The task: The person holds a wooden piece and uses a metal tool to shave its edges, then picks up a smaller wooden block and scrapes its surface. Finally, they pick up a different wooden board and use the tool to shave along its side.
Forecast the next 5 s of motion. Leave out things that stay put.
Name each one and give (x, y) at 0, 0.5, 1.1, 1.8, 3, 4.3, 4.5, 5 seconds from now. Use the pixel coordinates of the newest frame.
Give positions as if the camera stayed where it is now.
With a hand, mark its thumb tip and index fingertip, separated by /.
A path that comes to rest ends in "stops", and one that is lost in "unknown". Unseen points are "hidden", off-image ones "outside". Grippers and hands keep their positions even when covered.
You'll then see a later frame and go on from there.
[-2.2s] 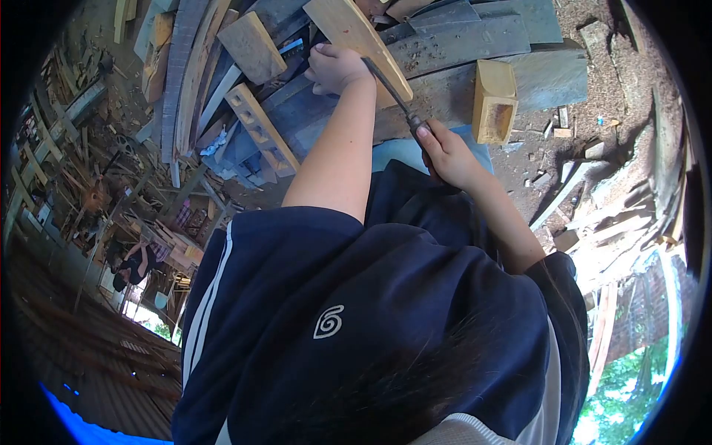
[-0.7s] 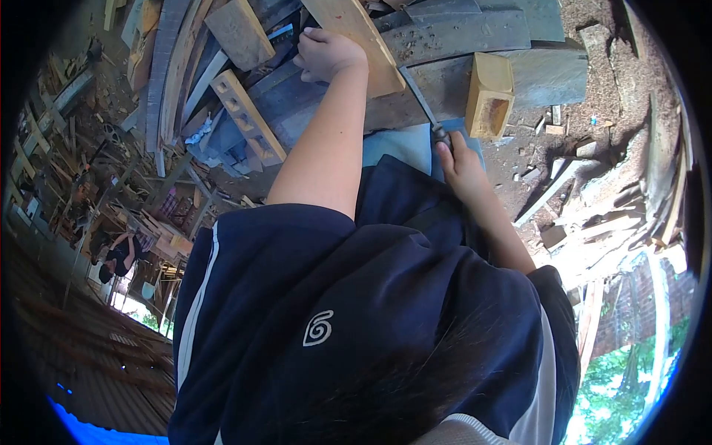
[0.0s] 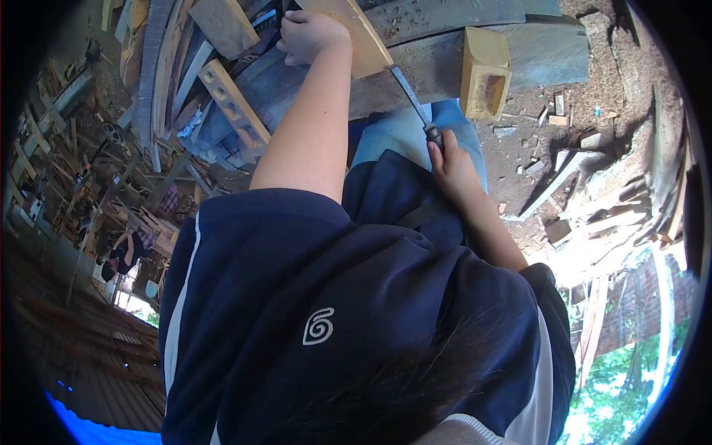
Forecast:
metal chisel with wooden handle: (428, 125) (396, 76) (424, 126) (418, 118) (415, 99) (405, 102) (402, 99) (400, 94)
right hand: (428, 144)/(441, 143) (397, 98)/(411, 102) (425, 145)/(437, 147) (417, 138)/(431, 138) (417, 113)/(423, 123) (406, 112)/(410, 139) (403, 108)/(405, 136) (398, 96)/(401, 123)

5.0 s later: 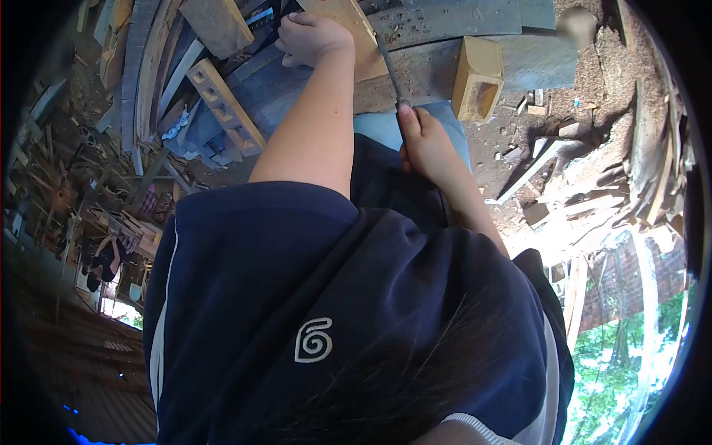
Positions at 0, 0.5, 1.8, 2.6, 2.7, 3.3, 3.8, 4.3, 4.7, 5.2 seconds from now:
light wooden board: (345, 22) (343, 21) (336, 18) (335, 21) (338, 22) (340, 21) (335, 15) stops
metal chisel with wooden handle: (402, 101) (404, 106) (401, 104) (402, 91) (405, 99) (400, 94) (399, 93) (406, 84) (401, 93) (392, 89)
right hand: (401, 104)/(401, 128) (403, 115)/(404, 135) (404, 112)/(402, 135) (405, 95)/(401, 124) (407, 102)/(403, 131) (398, 99)/(405, 123) (398, 96)/(399, 128) (409, 89)/(403, 131) (406, 98)/(404, 126) (392, 94)/(393, 129)

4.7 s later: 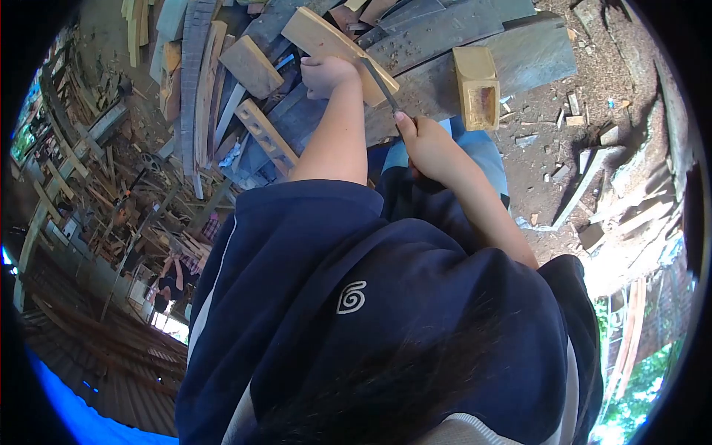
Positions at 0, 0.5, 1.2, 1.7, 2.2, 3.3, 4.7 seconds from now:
light wooden board: (340, 52) (340, 51) (338, 51) (340, 51) (339, 52) (354, 58) (310, 136)
metal chisel with wooden handle: (397, 111) (386, 108) (385, 89) (386, 100) (392, 105) (393, 105) (503, 219)
left hand: (301, 61)/(315, 63) (302, 60)/(316, 63) (304, 60)/(320, 63) (302, 60)/(318, 63) (303, 61)/(318, 64) (303, 59)/(320, 62) (275, 140)/(262, 152)
right hand: (398, 114)/(409, 141) (382, 112)/(397, 144) (378, 77)/(395, 114) (383, 101)/(397, 135) (388, 112)/(411, 128) (389, 114)/(409, 125) (505, 207)/(497, 181)

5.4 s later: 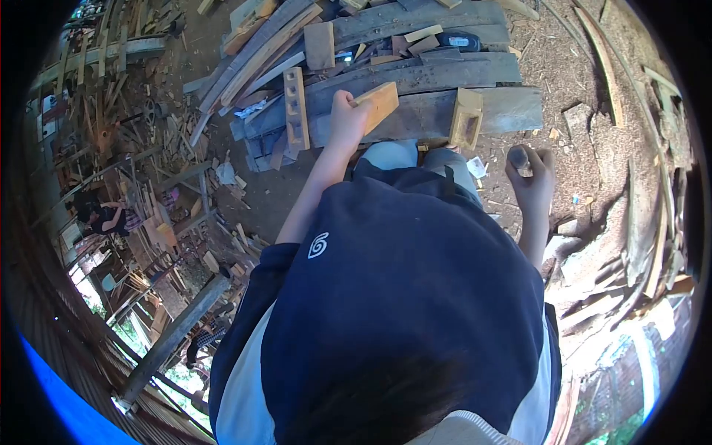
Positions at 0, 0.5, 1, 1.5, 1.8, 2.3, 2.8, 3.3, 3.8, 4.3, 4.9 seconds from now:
light wooden board: (376, 107) (380, 93) (381, 93) (383, 92) (382, 89) (383, 89) (380, 87) (382, 92) (377, 81) stops
metal chisel with wooden handle: (520, 159) (393, 107) (380, 77) (379, 68) (379, 65) (377, 61) (374, 66) (376, 65) (399, 47) (382, 53) (380, 55)
left hand: (369, 103)/(355, 101) (389, 117)/(373, 90) (396, 117)/(375, 87) (396, 115)/(374, 86) (396, 112)/(373, 86) (396, 114)/(373, 83) (401, 108)/(373, 86) (398, 123)/(378, 86) (385, 91)/(371, 82) (391, 85)/(373, 80) (372, 86)/(370, 84)
right hand: (512, 161)/(521, 145) (378, 108)/(384, 107) (364, 93)/(376, 91) (359, 86)/(373, 80) (358, 81)/(374, 77) (351, 75)/(368, 75) (349, 81)/(370, 77) (356, 69)/(367, 67) (382, 65)/(398, 53) (408, 57)/(391, 69) (390, 57)/(383, 77)

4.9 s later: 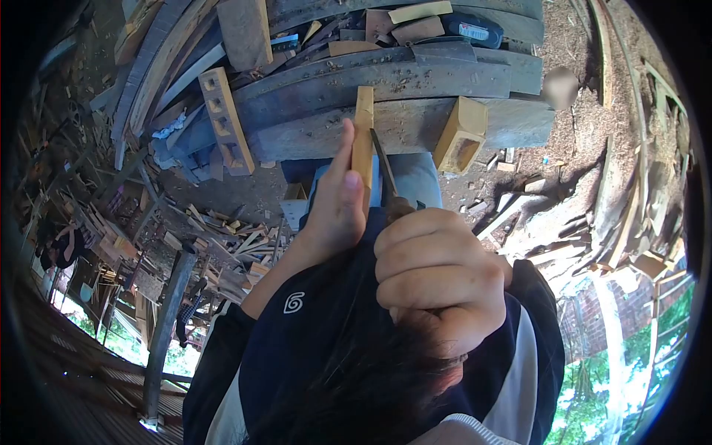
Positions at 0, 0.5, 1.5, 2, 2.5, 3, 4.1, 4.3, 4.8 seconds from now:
metal chisel with wooden handle: (398, 208) (390, 217) (390, 246) (403, 266) (396, 243) (394, 233) (389, 244) (397, 229) (405, 245)
left hand: (355, 176)/(340, 125) (352, 160)/(344, 121) (338, 159)/(342, 123) (360, 166)/(353, 125) (353, 161)/(349, 123) (352, 159)/(348, 122) (363, 168)/(350, 124) (355, 168)/(345, 124) (351, 160)/(345, 119)
right hand: (448, 391)/(413, 317) (380, 356)/(408, 327) (452, 427)/(404, 347) outside/(409, 370) (436, 432)/(400, 351) (428, 421)/(392, 340) (401, 394)/(392, 322) (430, 399)/(401, 314) (454, 441)/(416, 349)

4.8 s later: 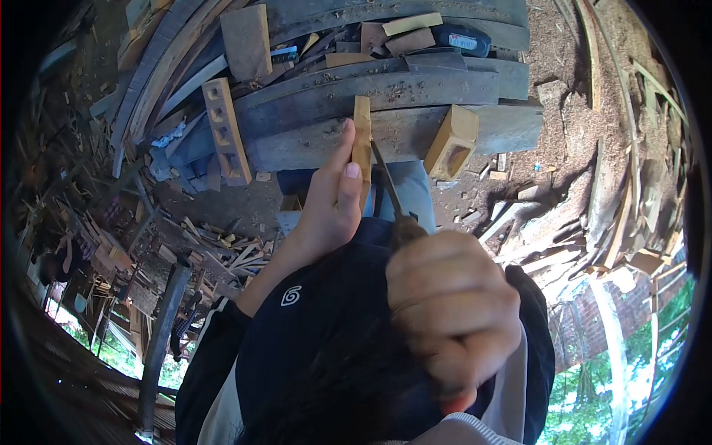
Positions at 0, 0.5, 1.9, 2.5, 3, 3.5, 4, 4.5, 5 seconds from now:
light wooden board: (363, 145) hidden (358, 141) (362, 141) (329, 154) (331, 168) (388, 307) outside (392, 247)
metal chisel with wooden handle: (406, 228) (406, 223) (402, 232) (480, 273) (460, 199) (457, 186) (434, 188) (461, 197) (481, 217)
right hand: (468, 418)/(421, 330) (469, 417)/(418, 332) (442, 402)/(397, 329) (491, 411)/(462, 321) (501, 185)/(502, 183) (485, 208)/(487, 200) (431, 211)/(437, 201) (454, 215)/(455, 211) (472, 229)/(471, 228)

